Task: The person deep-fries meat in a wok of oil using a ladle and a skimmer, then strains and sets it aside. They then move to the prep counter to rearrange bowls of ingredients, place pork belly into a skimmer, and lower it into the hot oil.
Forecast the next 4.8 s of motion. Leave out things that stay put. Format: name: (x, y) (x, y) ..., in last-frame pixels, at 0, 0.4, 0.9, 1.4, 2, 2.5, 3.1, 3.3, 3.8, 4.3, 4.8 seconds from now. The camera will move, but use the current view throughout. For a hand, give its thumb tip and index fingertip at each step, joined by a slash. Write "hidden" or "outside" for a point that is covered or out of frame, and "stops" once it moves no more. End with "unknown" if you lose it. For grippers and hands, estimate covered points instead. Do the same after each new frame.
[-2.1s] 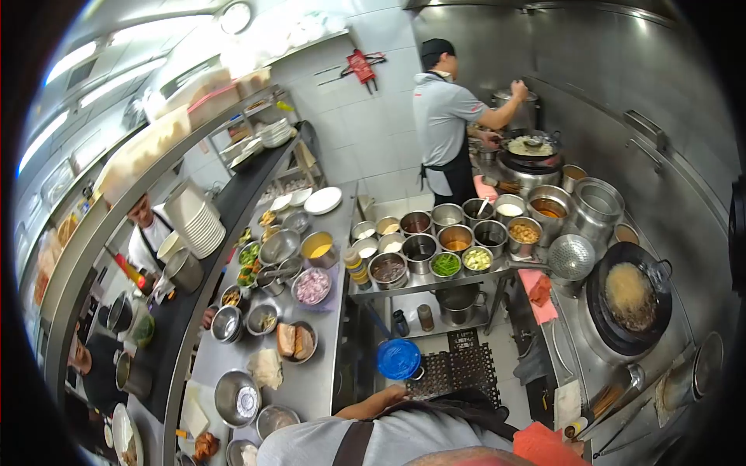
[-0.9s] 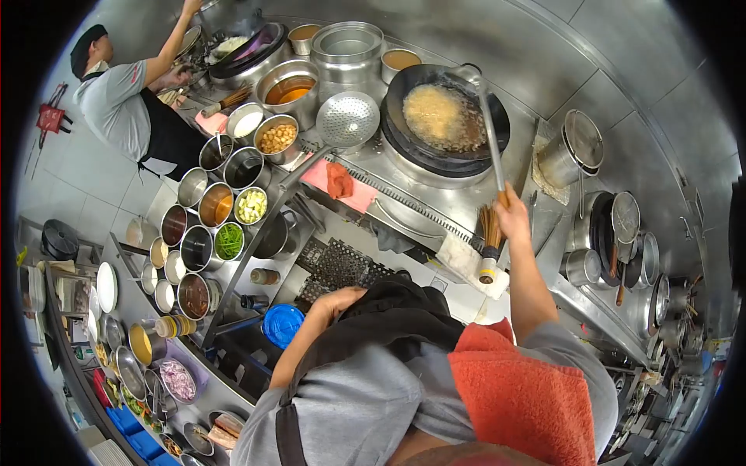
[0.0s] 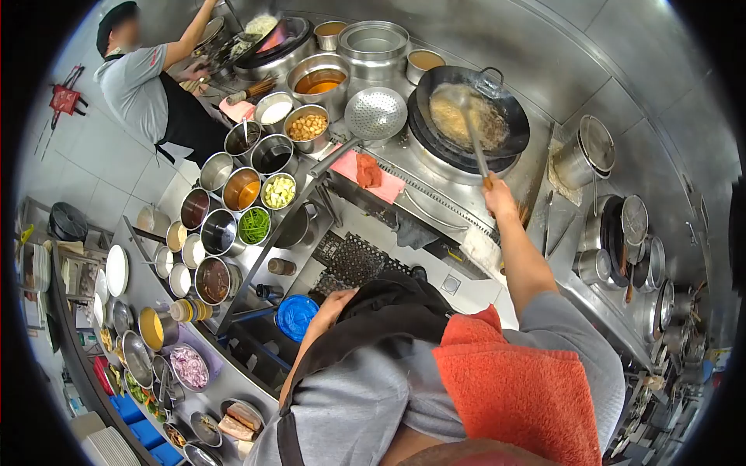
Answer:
long steel ladle with wooden handle: (474, 137) (487, 164) (499, 130) (491, 114) (493, 165) (504, 131) (540, 209) (523, 221) stops
left hand: (351, 287)/(360, 293) (339, 283)/(345, 287) (332, 308)/(327, 304) (319, 344)/(317, 345) (316, 339)/(315, 337) (309, 325)/(311, 325) (310, 326)/(310, 329) (312, 305)/(309, 306) (316, 349)/(315, 349) (324, 342)/(323, 341) (331, 367)/(330, 366)
right hand: (488, 185)/(494, 167) (503, 213)/(507, 196) (508, 175)/(508, 166) (500, 165)/(502, 154) (507, 223)/(513, 205) (509, 181)/(510, 169) (523, 252)/(529, 244) (521, 269)/(523, 263) (497, 274)/(503, 272) (393, 288)/(401, 284) (490, 275)/(496, 279)

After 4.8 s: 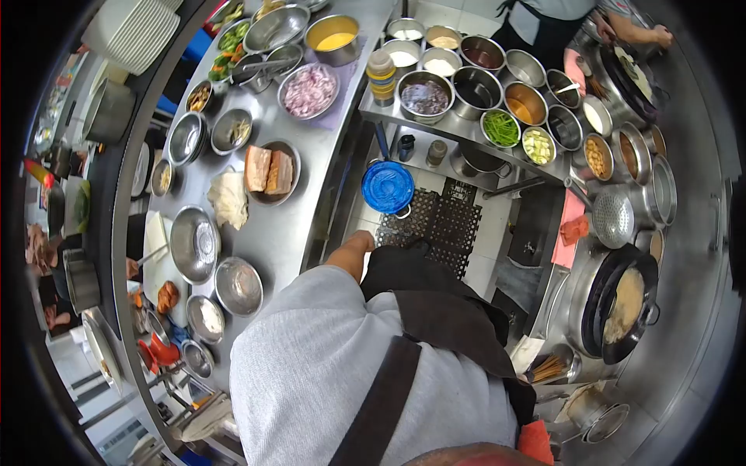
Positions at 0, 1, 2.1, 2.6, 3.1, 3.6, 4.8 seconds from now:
wire mesh skimmer: (606, 423) (606, 423) (647, 318) (637, 347) (625, 319) (637, 306) (656, 266)
fried meat pieces: (625, 305) (625, 305) (625, 305) (625, 305) (627, 295) (633, 286) (612, 228)
left hand: (368, 247)/(366, 245) (405, 270)/(409, 269) (409, 283)/(406, 283) (438, 282)/(437, 282) (552, 199)/(553, 192) (574, 196)/(568, 193) (597, 227)/(597, 225)
right hand: (520, 379)/(515, 384) (572, 454)/(565, 459) (608, 386)/(615, 378) (594, 392)/(594, 390) (602, 354)/(600, 353) (607, 337)/(604, 337) (600, 338)/(607, 336)

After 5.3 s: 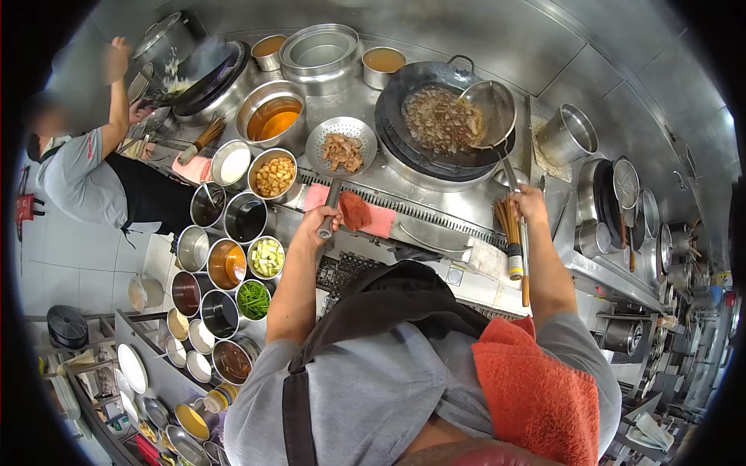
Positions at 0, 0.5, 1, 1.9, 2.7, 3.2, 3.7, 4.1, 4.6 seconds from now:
wire mesh skimmer: (488, 116) (435, 106) (387, 84) (458, 102) (530, 118) (487, 112) (450, 106) (527, 82) (583, 108)
left hand: (337, 211)/(336, 210) (341, 219)/(339, 213) (337, 219)/(337, 213) (302, 232)/(313, 234) (359, 306)/(362, 309) (368, 317)/(367, 321) (382, 309)/(381, 311) (372, 309)/(371, 311) (379, 286)/(377, 289)
right hand: (515, 193)/(513, 194) (481, 199)/(480, 198) (471, 201)/(470, 185) (483, 163)/(481, 163) (566, 185)/(564, 174) (538, 189)/(535, 188) (502, 160)/(500, 162) (553, 170)/(551, 168) (590, 188)/(588, 181)

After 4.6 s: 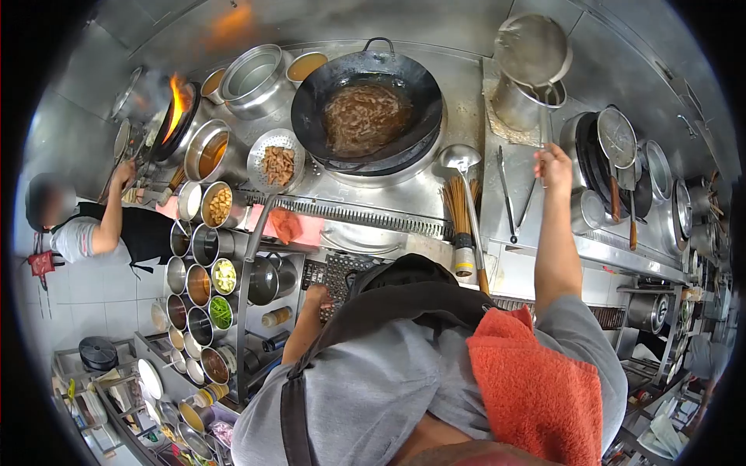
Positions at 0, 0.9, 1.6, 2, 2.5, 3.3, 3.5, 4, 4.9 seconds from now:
long steel ladle with wooden handle: (472, 212) (475, 202) (362, 66) (243, 76) (238, 71) (473, 91) (484, 122) (466, 194) (458, 207)
wire mesh skimmer: (533, 54) (545, 72) stops
left hand: (329, 291)/(329, 293) (317, 295)/(317, 295) (289, 309)/(293, 314) (293, 322)/(293, 323) (287, 338)/(288, 339) (314, 321)/(312, 322) (327, 309)/(325, 313) (396, 279)/(401, 270) (281, 276)/(288, 273)
right hand: (541, 152)/(541, 142) (492, 279)/(496, 274) (370, 138)/(376, 134) (251, 101)/(256, 97) (230, 75)/(232, 76) (480, 119)/(485, 122) (502, 174)/(504, 165) (476, 275)/(484, 250) (474, 273)/(482, 264)

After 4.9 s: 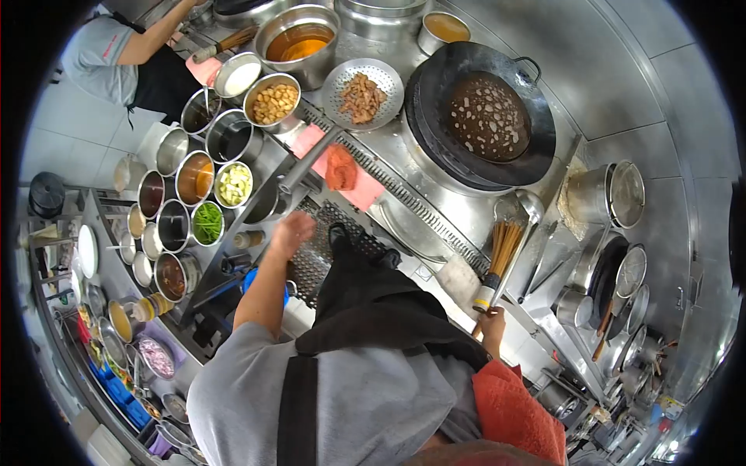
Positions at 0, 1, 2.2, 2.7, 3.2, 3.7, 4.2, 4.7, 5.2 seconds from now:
long steel ladle with wooden handle: (513, 259) (402, 133) (352, 175) (395, 184) (374, 209) (379, 207) (383, 222) (345, 224) (320, 322)
perforated steel strainer with handle: (362, 96) (352, 92) (333, 108) (331, 91) (343, 77) (337, 63) (365, 94) (363, 105) (363, 105)
fried meat pieces: (361, 98) (350, 96) (335, 100) (379, 101) (356, 132) (357, 129) (357, 132) (288, 158) (256, 287)
left hand: (305, 221)/(313, 220) (292, 186)/(296, 176) (296, 201)/(295, 194) (298, 197)/(301, 181) (258, 212)/(255, 173) (260, 196)/(256, 157) (298, 166)/(304, 162) (283, 263)/(282, 260) (341, 366)/(345, 363)
right hand: (485, 315)/(493, 310) (422, 214)/(433, 186) (378, 223)/(372, 221) (413, 260)/(407, 246) (395, 264)/(395, 268) (400, 265)/(391, 256) (410, 294)/(398, 273) (420, 301)/(404, 274) (404, 339)/(381, 328)

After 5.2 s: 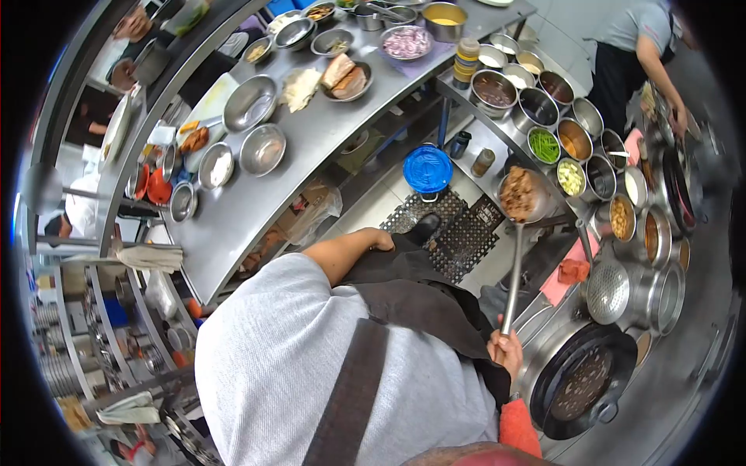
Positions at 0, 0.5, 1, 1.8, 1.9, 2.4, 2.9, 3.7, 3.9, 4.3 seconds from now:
long steel ladle with wooden handle: (516, 262) (434, 234) (342, 100) (314, 43) (319, 44) (445, 114) (503, 401) (475, 423) (471, 408) hidden
fried meat pieces: (518, 193) (435, 180) (363, 58) (323, 49) stops
left hand: (396, 254)/(392, 256) (377, 212)/(383, 207) (314, 159)/(312, 142) (313, 156)/(311, 140) (313, 156)/(311, 140) (317, 160)/(317, 141) (322, 162)/(323, 143) (328, 163)/(329, 140) (334, 164)/(330, 141) (320, 158)/(317, 145)
right hand: (503, 340)/(501, 317) (439, 304)/(435, 289) (350, 166)/(356, 154) (325, 78)/(333, 61) (326, 78)/(338, 67) (414, 185)/(434, 169) (466, 379)/(471, 381) (447, 415)/(452, 420) (461, 403)/(462, 404) (451, 242)/(454, 238)

